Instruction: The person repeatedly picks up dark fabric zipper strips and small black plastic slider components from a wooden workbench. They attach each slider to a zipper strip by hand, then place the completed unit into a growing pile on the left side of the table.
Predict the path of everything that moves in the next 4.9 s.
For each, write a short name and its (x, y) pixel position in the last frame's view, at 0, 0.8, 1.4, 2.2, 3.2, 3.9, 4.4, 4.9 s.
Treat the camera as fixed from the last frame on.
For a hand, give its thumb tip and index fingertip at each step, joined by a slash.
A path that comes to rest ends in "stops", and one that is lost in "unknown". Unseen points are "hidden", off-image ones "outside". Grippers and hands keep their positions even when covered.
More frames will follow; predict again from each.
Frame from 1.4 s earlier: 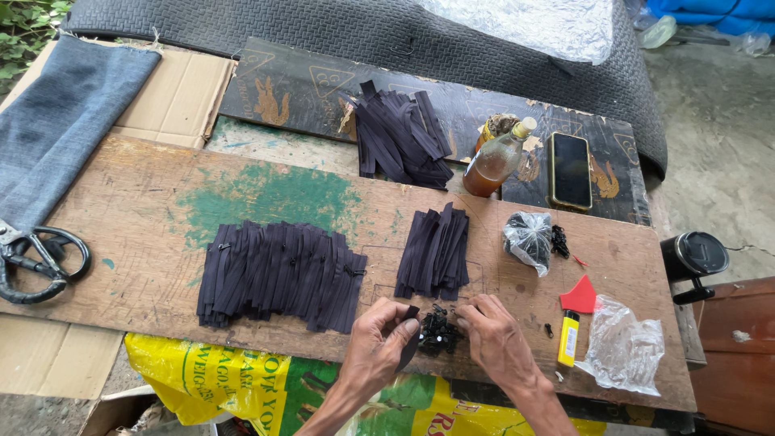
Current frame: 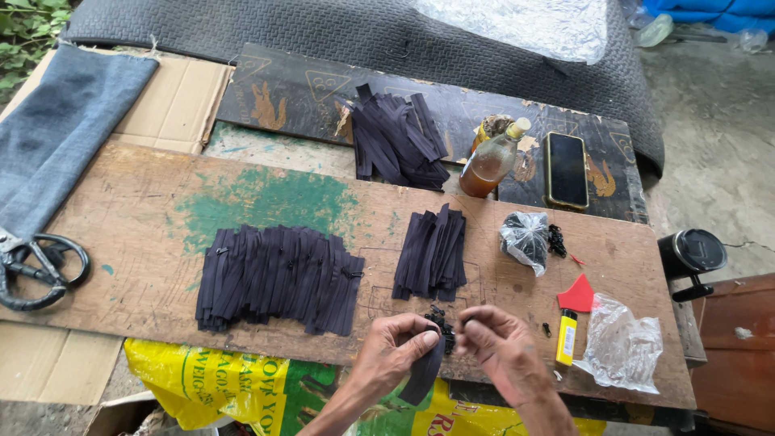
dark fabric zipper strip: (425, 366) (431, 372) (433, 369) (438, 355) (440, 355) (435, 361) stops
small black zipper slider: (463, 323) (446, 336) (443, 329) (445, 338) stops
right hand: (474, 328)/(466, 319) (457, 336)/(453, 327) (448, 333)/(444, 324) (451, 346)/(450, 310) (455, 343)/(451, 324) (454, 345)/(449, 330) stops

